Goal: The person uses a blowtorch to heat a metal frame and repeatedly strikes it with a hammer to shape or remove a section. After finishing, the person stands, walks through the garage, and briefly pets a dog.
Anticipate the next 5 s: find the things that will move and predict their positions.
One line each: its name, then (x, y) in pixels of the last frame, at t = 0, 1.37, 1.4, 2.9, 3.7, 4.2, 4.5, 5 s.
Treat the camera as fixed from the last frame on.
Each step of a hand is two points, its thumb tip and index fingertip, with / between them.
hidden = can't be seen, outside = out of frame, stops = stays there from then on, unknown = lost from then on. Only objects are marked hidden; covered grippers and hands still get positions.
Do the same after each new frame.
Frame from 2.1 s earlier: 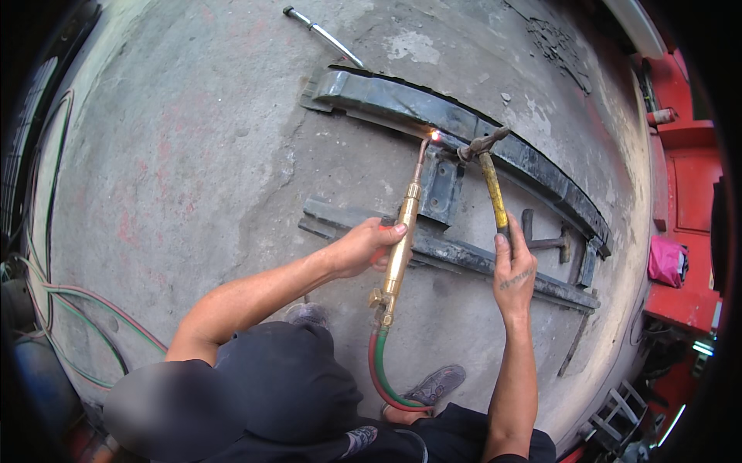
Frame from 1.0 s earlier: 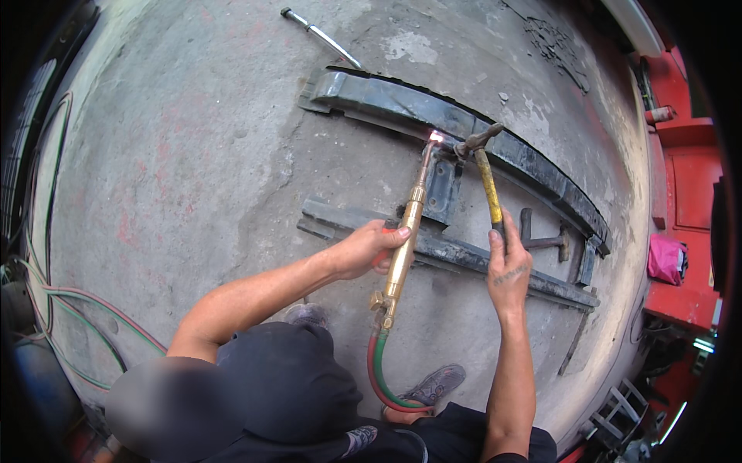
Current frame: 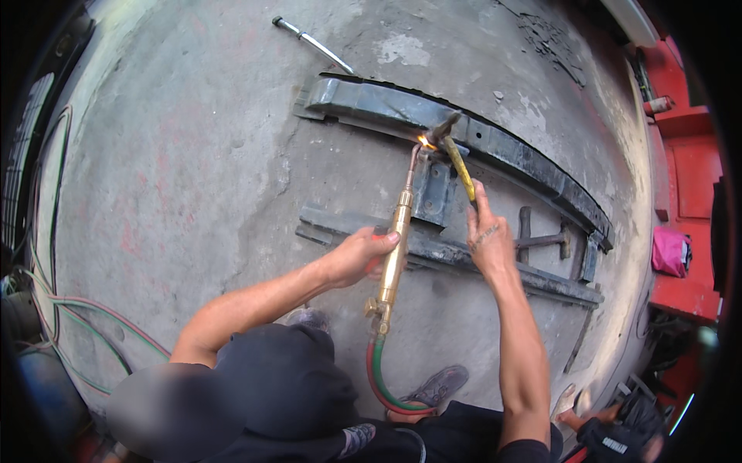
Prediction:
brass blowtorch with red and green hoses: (397, 245) (396, 249) (396, 249) (411, 244) (414, 245) stops
yellow-handled hammer: (464, 175) (497, 204) (497, 205) (507, 214) (498, 228) (487, 232) stops
left hand: (398, 234)/(401, 255) (399, 236)/(393, 258) (400, 236)/(393, 259) (414, 233)/(407, 255) (418, 234)/(410, 255) (420, 234)/(416, 254) stops
right hand: (484, 207)/(493, 176) (502, 245)/(509, 223) (502, 246)/(509, 225) (510, 251)/(518, 231) (502, 263)/(511, 246) (494, 270)/(500, 254) stops

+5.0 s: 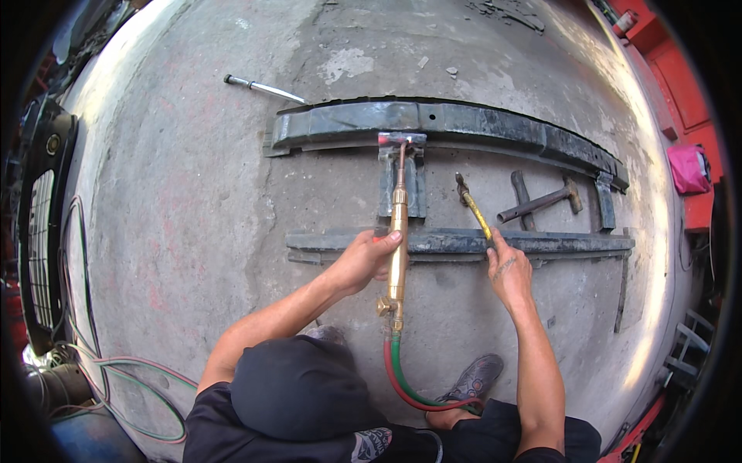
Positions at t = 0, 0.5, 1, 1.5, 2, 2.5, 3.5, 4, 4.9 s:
brass blowtorch with red and green hoses: (399, 243) (402, 243) (404, 243) (404, 243) (406, 243) (408, 242) (411, 242) (417, 242) (429, 242)
left hand: (399, 231)/(401, 251) (401, 231)/(402, 252) (405, 231)/(404, 252) (404, 231)/(404, 252) (408, 232)/(409, 251) (410, 232)/(411, 252) (415, 232)/(413, 251) (424, 234)/(416, 249) (443, 237)/(432, 247)

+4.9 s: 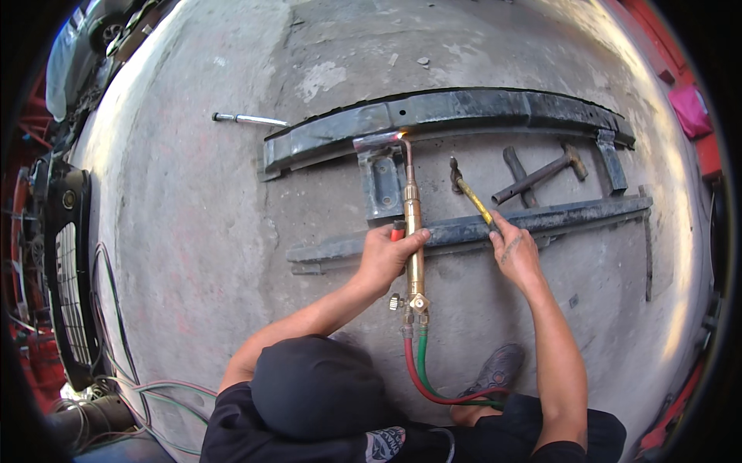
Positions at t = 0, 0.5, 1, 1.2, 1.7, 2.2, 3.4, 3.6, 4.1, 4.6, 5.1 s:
brass blowtorch with red and green hoses: (414, 238) (414, 238) (414, 237) (414, 237) (412, 239) (411, 238) (390, 249) (395, 249) (398, 250) (401, 249) (402, 246)
yellow-handled hammer: (477, 201) (477, 202) (477, 201) (476, 201) (477, 201) (477, 201) (456, 113) (439, 146) (450, 132) (452, 98) (451, 153)
left hand: (426, 232)/(419, 243) (428, 232)/(418, 244) (427, 232)/(417, 244) (427, 232)/(418, 245) (424, 232)/(416, 244) (423, 232)/(416, 243) (401, 240)/(399, 250) (403, 238)/(399, 248) (406, 241)/(403, 249) stops
right hand: (497, 234)/(497, 213) (498, 233)/(499, 214) (498, 233)/(499, 213) (497, 233)/(498, 213) (498, 233)/(498, 212) (498, 233)/(498, 212) (456, 181)/(459, 138) (459, 184)/(457, 150) (461, 187)/(457, 150) (470, 162)/(476, 113) (466, 197)/(470, 168)

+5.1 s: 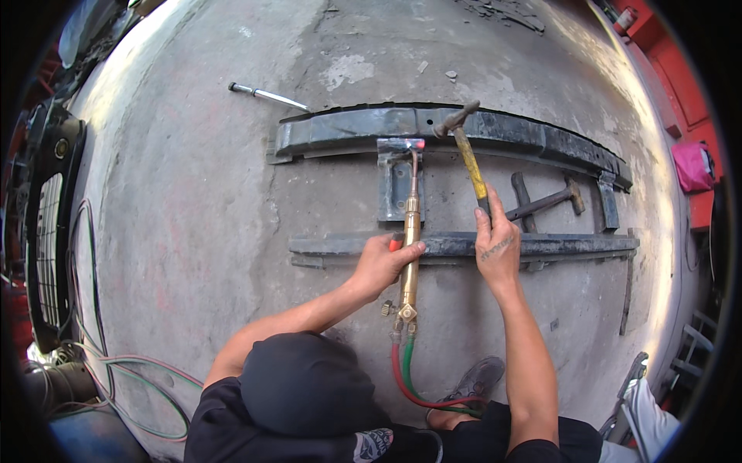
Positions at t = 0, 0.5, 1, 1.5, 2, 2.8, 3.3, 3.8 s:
yellow-handled hammer: (473, 170) (469, 213) (470, 213) (470, 211) (469, 211) (470, 211) (469, 211) hidden
right hand: (480, 213)/(488, 187) (483, 248)/(489, 231) stops

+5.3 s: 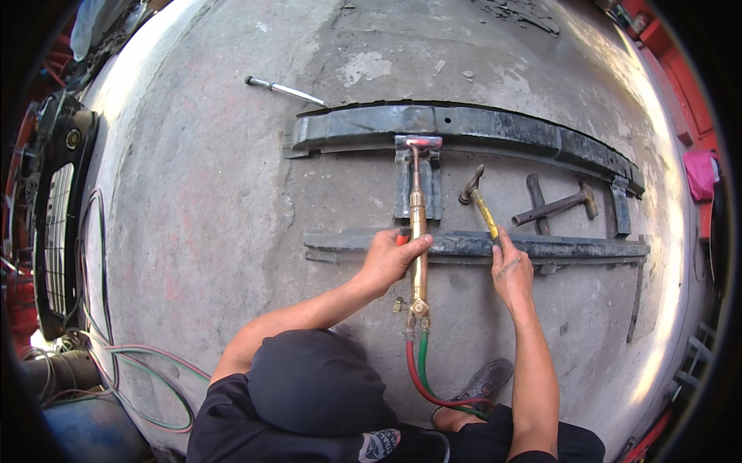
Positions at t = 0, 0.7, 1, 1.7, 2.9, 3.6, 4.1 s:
brass blowtorch with red and green hoses: (419, 245) (416, 245) (422, 245) (436, 245) (424, 249) stops
yellow-handled hammer: (483, 211) (485, 212) (485, 212) (485, 213) (540, 136) (528, 144) (496, 183)
right hand: (499, 248)/(503, 230) (500, 247)/(503, 229) (499, 247)/(503, 229) (498, 248)/(503, 229) (503, 196)/(515, 154) (510, 189)/(527, 152) (497, 226)/(508, 203)

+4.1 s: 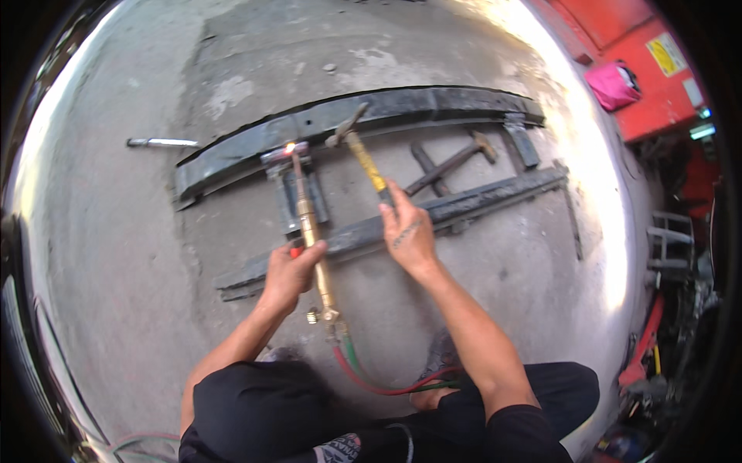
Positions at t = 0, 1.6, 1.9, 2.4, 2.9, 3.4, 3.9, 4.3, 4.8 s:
brass blowtorch with red and green hoses: (315, 252) (311, 258) (308, 257) (306, 254) (306, 255) (306, 255) (302, 257) stops
yellow-handled hammer: (369, 166) (373, 195) (373, 193) (372, 191) (372, 191) stops
left hand: (321, 242)/(313, 258) (316, 246)/(316, 262) (314, 244)/(314, 263) (312, 243)/(312, 260) (311, 244)/(312, 260) (312, 244)/(312, 260) (307, 245)/(310, 259) (298, 245)/(296, 262) (299, 247)/(296, 264)
right hand: (383, 206)/(388, 180) (401, 225)/(397, 202) (401, 224)/(396, 201) (402, 222)/(396, 198) (402, 221)/(396, 198) (401, 223)/(396, 200) (398, 223)/(395, 199) (394, 223)/(390, 200) (394, 228)/(391, 204)

